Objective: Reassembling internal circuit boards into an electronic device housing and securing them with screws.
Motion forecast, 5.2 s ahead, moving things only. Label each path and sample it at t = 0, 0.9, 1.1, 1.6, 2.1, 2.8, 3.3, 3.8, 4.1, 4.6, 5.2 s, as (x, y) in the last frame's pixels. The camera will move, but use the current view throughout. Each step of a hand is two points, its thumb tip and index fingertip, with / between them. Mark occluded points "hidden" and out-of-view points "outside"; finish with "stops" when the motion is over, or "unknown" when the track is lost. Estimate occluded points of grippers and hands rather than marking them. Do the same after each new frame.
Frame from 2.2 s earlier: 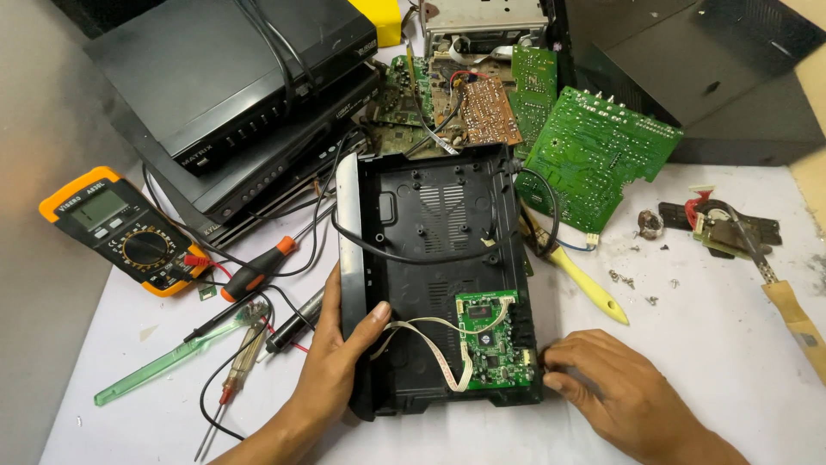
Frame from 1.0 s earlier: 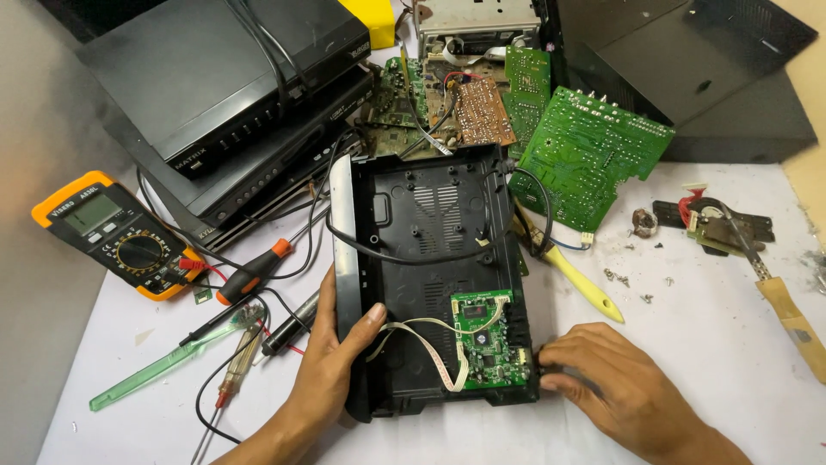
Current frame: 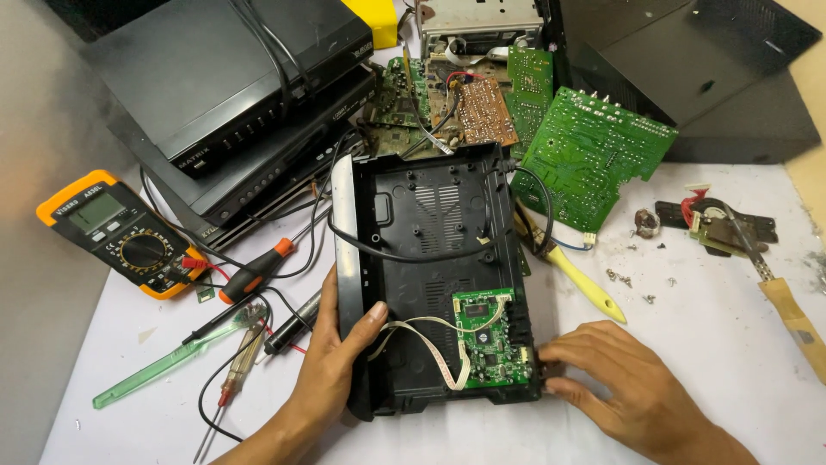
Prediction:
right hand: (545, 390)/(542, 354) (550, 386)/(546, 351) (544, 386)/(543, 363) (546, 380)/(545, 360) (546, 385)/(543, 356) (547, 380)/(546, 355) (543, 385)/(542, 355) (544, 383)/(542, 359) (557, 374)/(548, 358) (548, 379)/(544, 358) (542, 383)/(543, 353)

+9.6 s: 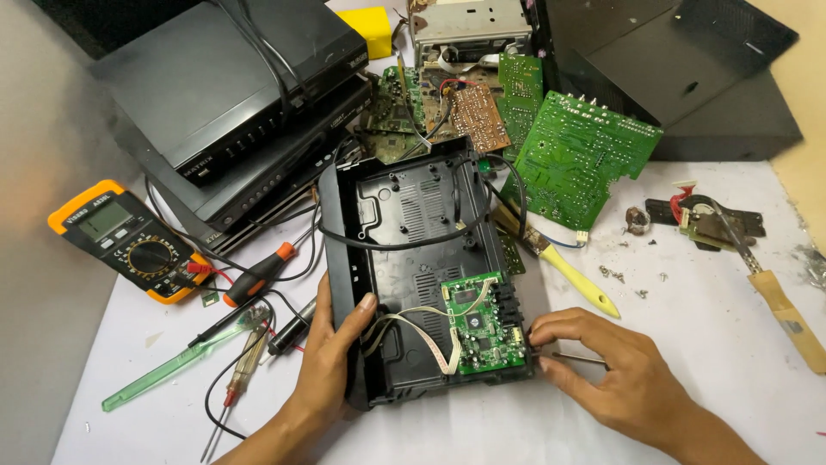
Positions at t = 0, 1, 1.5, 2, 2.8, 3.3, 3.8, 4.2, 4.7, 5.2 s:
black plastic device housing with green circuit board: (422, 271) (425, 270) (423, 271) (422, 275) (424, 275) (424, 277) (422, 275) (423, 277) (425, 274) (456, 278)
left hand: (368, 299)/(359, 258) (371, 299)/(346, 252) (366, 299)/(352, 252) (368, 306)/(349, 252) (368, 308)/(353, 255) (369, 310)/(350, 254) (369, 309)/(354, 256) (369, 310)/(351, 257) (372, 310)/(350, 256) (383, 340)/(366, 283)
right hand: (541, 366)/(534, 341) (538, 366)/(533, 339) (541, 368)/(532, 342) (539, 367)/(534, 348) (544, 369)/(536, 351) (541, 373)/(539, 363) (553, 359)/(540, 334) (543, 373)/(538, 350) (544, 359)/(533, 346) (593, 319)/(573, 279)

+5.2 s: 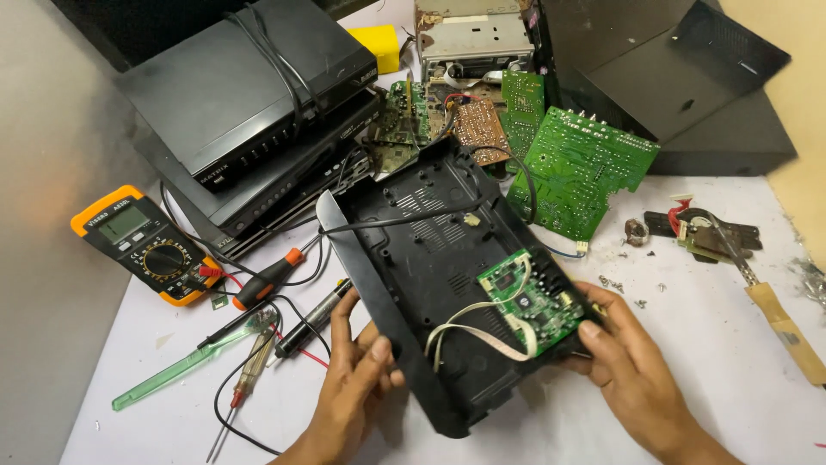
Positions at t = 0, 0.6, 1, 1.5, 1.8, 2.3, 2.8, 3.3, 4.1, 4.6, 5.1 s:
black plastic device housing with green circuit board: (454, 284) (507, 348) (484, 388) (480, 396) (480, 395) (482, 396) (493, 385) (492, 382) (491, 392) stops
brown power supply board with green underside: (506, 262) (506, 262) (506, 262) (506, 262) (506, 262) (506, 262) (506, 262) (506, 262) (489, 268) (558, 295) (642, 278)
black power cord: (407, 220) (407, 220) (407, 220) (418, 288) (419, 287) (405, 286) (426, 276) (426, 276) (437, 269) stops
left hand: (384, 343)/(368, 288) (312, 285)/(290, 214) (382, 327)/(373, 249) (391, 319)/(398, 295) (391, 317)/(398, 305) (365, 296)/(368, 282) (415, 377)/(433, 368) (432, 347)/(467, 325) (410, 291)/(419, 280) (444, 322)/(433, 269) (433, 337)/(440, 309)
right hand: (588, 326)/(569, 288) (637, 282)/(594, 265) (595, 306)/(553, 300) (577, 352)/(561, 312) (613, 391)/(596, 333) (579, 370)/(579, 309) (580, 340)/(575, 289) (577, 288)/(568, 264) (542, 273)/(517, 255) (616, 279)/(596, 268) (693, 254)/(672, 244)

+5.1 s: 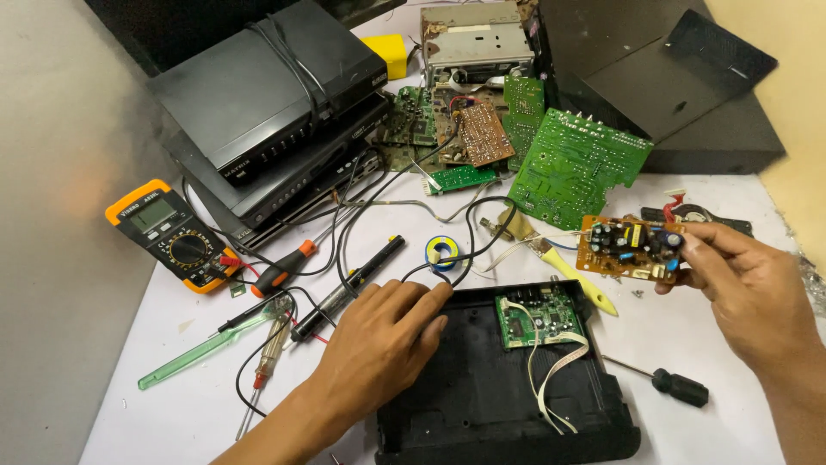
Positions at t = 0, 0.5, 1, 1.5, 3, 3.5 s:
brown power supply board with green underside: (630, 249) (645, 242) (692, 275) (565, 418) (424, 363) (439, 358)
left hand: (442, 317)/(448, 291) (390, 293)/(414, 271) (392, 321)/(420, 280) (527, 440)/(521, 365) (415, 407)/(406, 333) (419, 414)/(404, 335)
right hand: (686, 242)/(666, 234) (704, 250)/(686, 241) (724, 267)/(698, 256) (539, 414)/(518, 379) (477, 389)/(461, 361) (492, 386)/(484, 350)

